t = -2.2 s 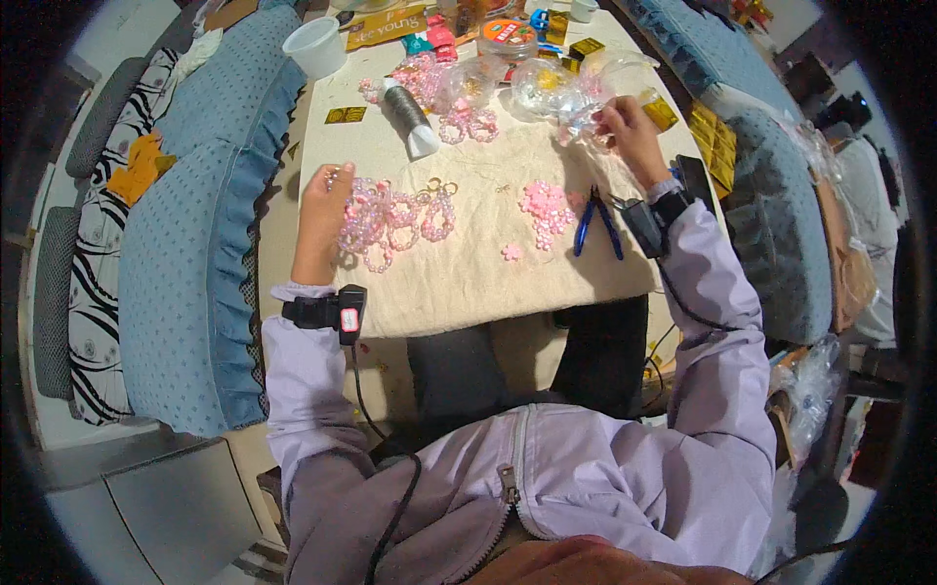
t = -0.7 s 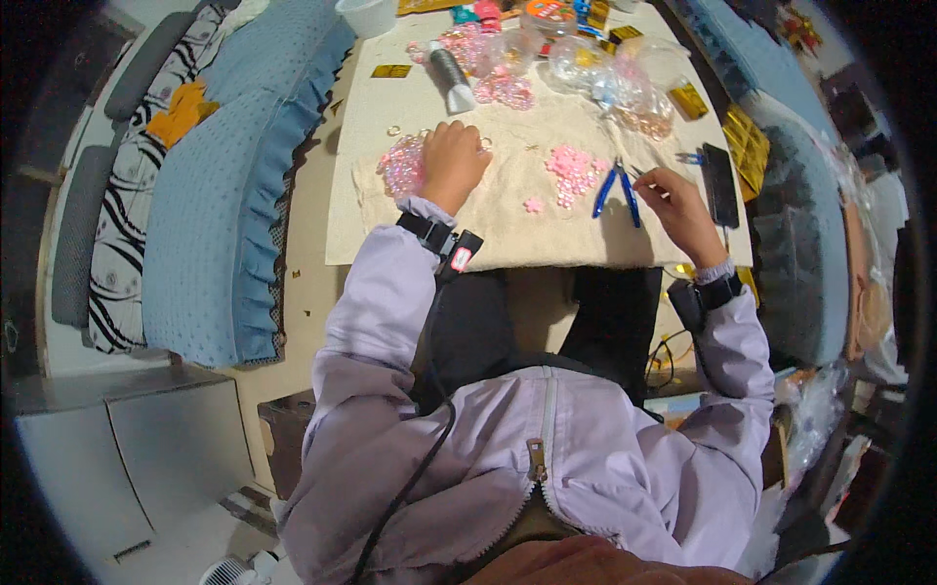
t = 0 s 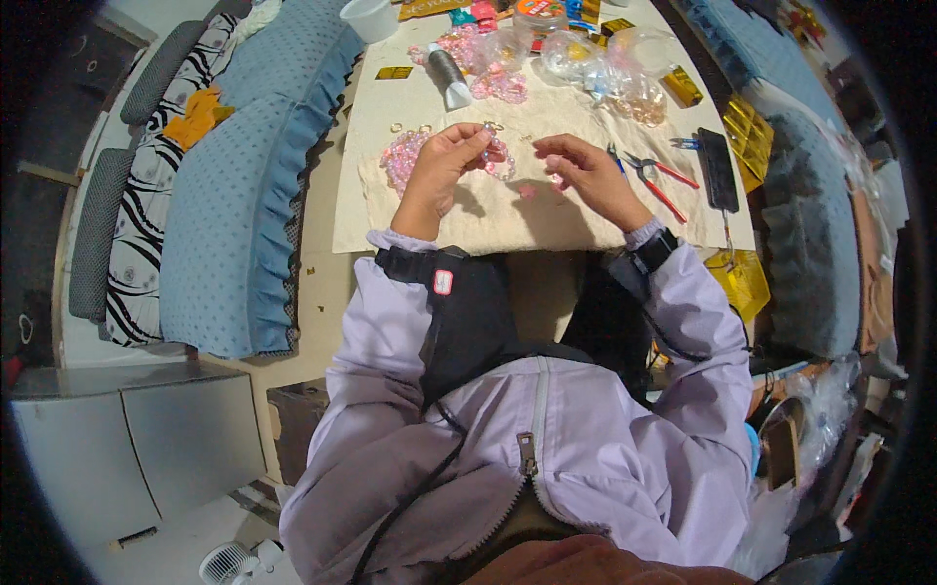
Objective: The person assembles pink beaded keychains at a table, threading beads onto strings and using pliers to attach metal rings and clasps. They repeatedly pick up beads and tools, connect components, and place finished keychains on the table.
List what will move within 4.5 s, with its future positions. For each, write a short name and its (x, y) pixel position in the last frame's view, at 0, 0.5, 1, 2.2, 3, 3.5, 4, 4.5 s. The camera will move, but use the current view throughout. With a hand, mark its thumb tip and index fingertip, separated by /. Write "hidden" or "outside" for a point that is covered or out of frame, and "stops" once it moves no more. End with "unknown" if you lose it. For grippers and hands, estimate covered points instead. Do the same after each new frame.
pink beaded loop keychain with gold ring: (498, 156) (512, 196) (530, 193) (519, 196) (515, 195) (515, 171) stops
left hand: (486, 134)/(492, 136) (510, 170)/(513, 172) (522, 170)/(533, 181) (514, 165)/(512, 168) (521, 160)/(518, 161) (522, 145)/(518, 142) (511, 133)/(515, 127) (508, 129)/(512, 126)
right hand: (548, 160)/(537, 148) (532, 194)/(533, 176) (538, 177)/(538, 164) (543, 200)/(534, 184) (564, 169)/(564, 155) (535, 141)/(538, 137) (554, 123)/(549, 112) (547, 133)/(544, 124)

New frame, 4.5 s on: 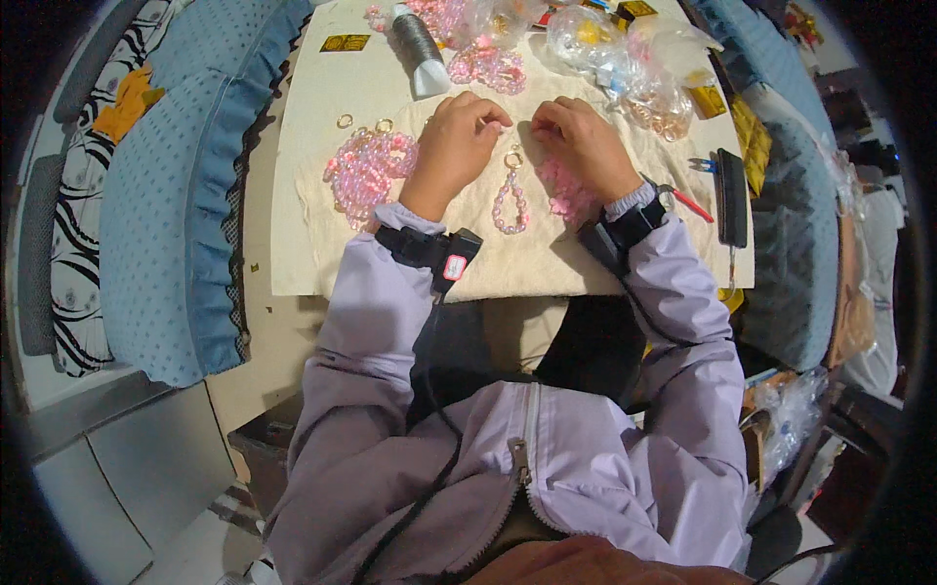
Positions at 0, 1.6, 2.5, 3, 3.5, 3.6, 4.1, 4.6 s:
small pink flower charm: (559, 206) hidden (577, 191) (576, 196) (576, 200) (574, 199) (557, 209) (547, 201)
left hand: (495, 126)/(500, 122) (568, 223)/(573, 215) (572, 188)/(571, 178) (573, 193)/(575, 184) (572, 200)/(572, 191) (568, 200)/(567, 191) (550, 207)/(546, 199) (545, 203)/(548, 189)
right hand: (545, 134)/(542, 123) (614, 205)/(614, 206) (606, 191)/(595, 175) (591, 195)/(595, 168) (587, 198)/(603, 175) (585, 200)/(602, 176) (566, 196)/(577, 167) (558, 204)/(562, 171)

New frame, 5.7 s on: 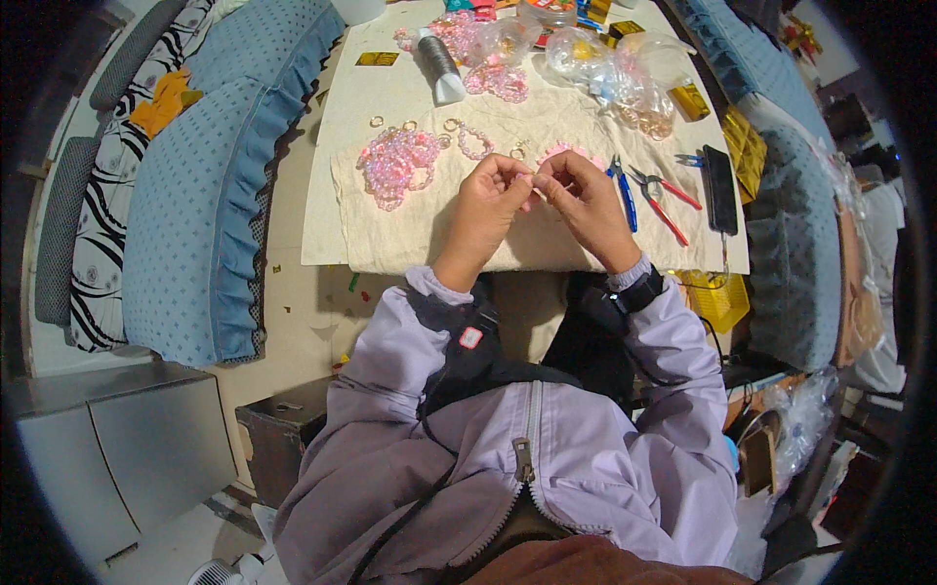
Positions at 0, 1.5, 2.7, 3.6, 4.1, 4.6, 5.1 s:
small pink flower charm: (534, 187) (551, 174) (549, 189) (542, 186) (532, 187) stops
left hand: (531, 178)/(528, 175) (548, 167)/(546, 158) (542, 169)/(552, 172) (533, 169)/(541, 167) (526, 169)/(530, 167) (527, 171)/(533, 173) (525, 172)/(531, 178)
right hand: (538, 178)/(542, 176) (553, 161)/(558, 162) (559, 174)/(560, 161) (548, 165)/(542, 167) (545, 176)/(542, 162) stops

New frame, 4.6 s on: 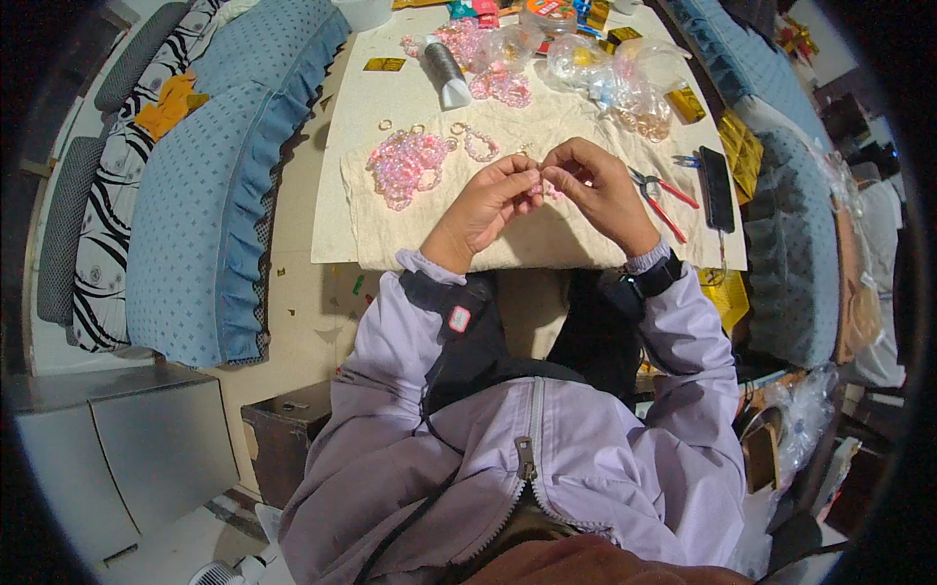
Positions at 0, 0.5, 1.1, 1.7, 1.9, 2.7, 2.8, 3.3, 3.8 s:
small pink flower charm: (537, 186) (536, 188) (535, 185) (535, 178) (531, 170) (505, 158) (506, 157) (515, 163) (524, 162)
left hand: (531, 172)/(537, 174) (529, 173)/(534, 179) (531, 173)/(535, 177) (539, 179)/(540, 173) (533, 173)/(534, 164) (495, 152)/(505, 144) (496, 151)/(506, 142) (502, 155)/(514, 154) (514, 158)/(521, 164)
right hand: (548, 175)/(550, 167) (548, 178)/(549, 168) (553, 171)/(555, 171) (550, 169)/(548, 181) (550, 170)/(549, 183) (549, 158)/(548, 163) (544, 154)/(543, 161) (529, 161)/(528, 166) (536, 161)/(534, 166)

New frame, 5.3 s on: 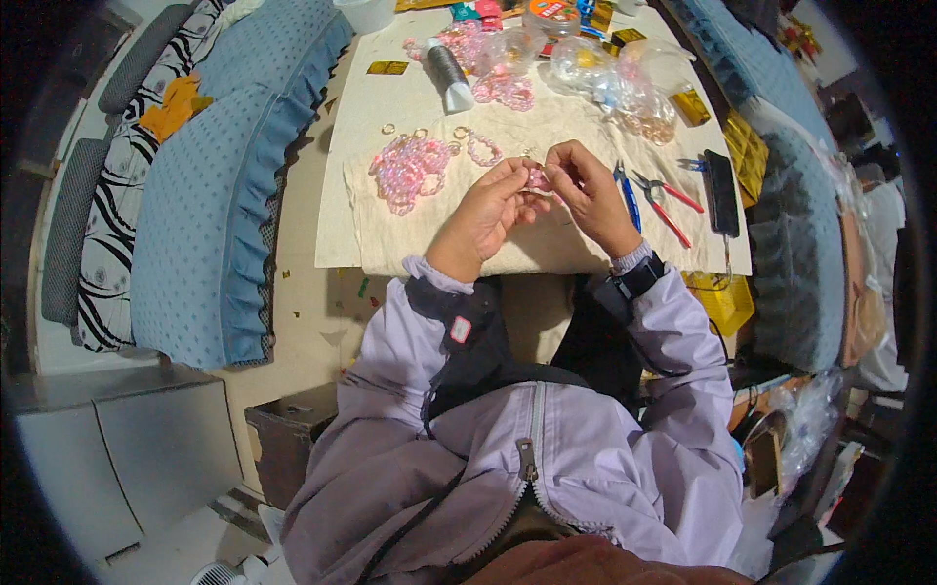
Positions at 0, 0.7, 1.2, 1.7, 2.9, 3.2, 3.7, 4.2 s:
pink beaded loop keychain with gold ring: hidden (525, 190) (525, 202) (556, 167) (607, 172) (613, 178) (625, 179) (629, 185)
small pink flower charm: (536, 177) (555, 166) (560, 166) (554, 159) (600, 146) (606, 152) (618, 144) (625, 146)
left hand: (520, 165)/(534, 169) (521, 147)/(515, 144) (524, 160)/(519, 152) (543, 132)/(535, 133) (601, 123)/(583, 82) (608, 124)/(595, 90) (619, 135)/(605, 99) (620, 137)/(612, 102)
right hand: (547, 170)/(549, 167) (559, 165)/(560, 166) (562, 162)/(560, 166) (560, 153)/(555, 159) (605, 146)/(603, 147) (611, 150)/(614, 148) (626, 145)/(623, 147) (627, 145)/(622, 145)

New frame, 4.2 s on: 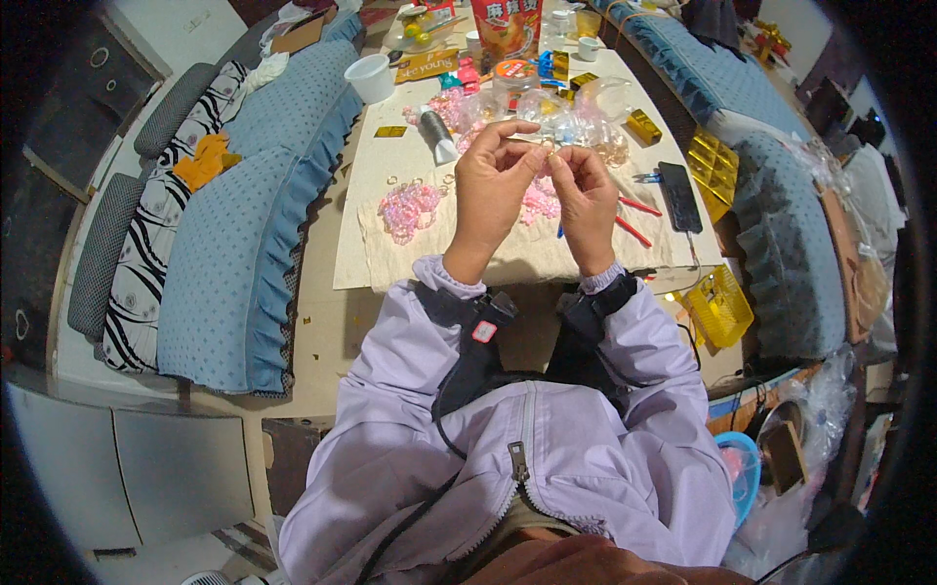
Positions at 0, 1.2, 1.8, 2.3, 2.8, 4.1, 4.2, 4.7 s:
pink beaded loop keychain with gold ring: (545, 178) (528, 177) (517, 182) (514, 177) (515, 175) stops
small pink flower charm: (550, 158) (526, 158) (516, 166) (506, 175) (510, 164) (518, 158) stops
left hand: (542, 151)/(533, 128) (518, 151)/(502, 139) (512, 162)/(514, 161) (501, 164)/(501, 165) (502, 158)/(500, 156) (507, 152)/(521, 146) (507, 154)/(521, 148) (518, 162)/(524, 152)
right hand: (553, 157)/(552, 160) (527, 159)/(529, 147) (518, 157)/(520, 151) (516, 159)/(510, 151) (518, 150)/(517, 141) (520, 142)/(522, 133) stops

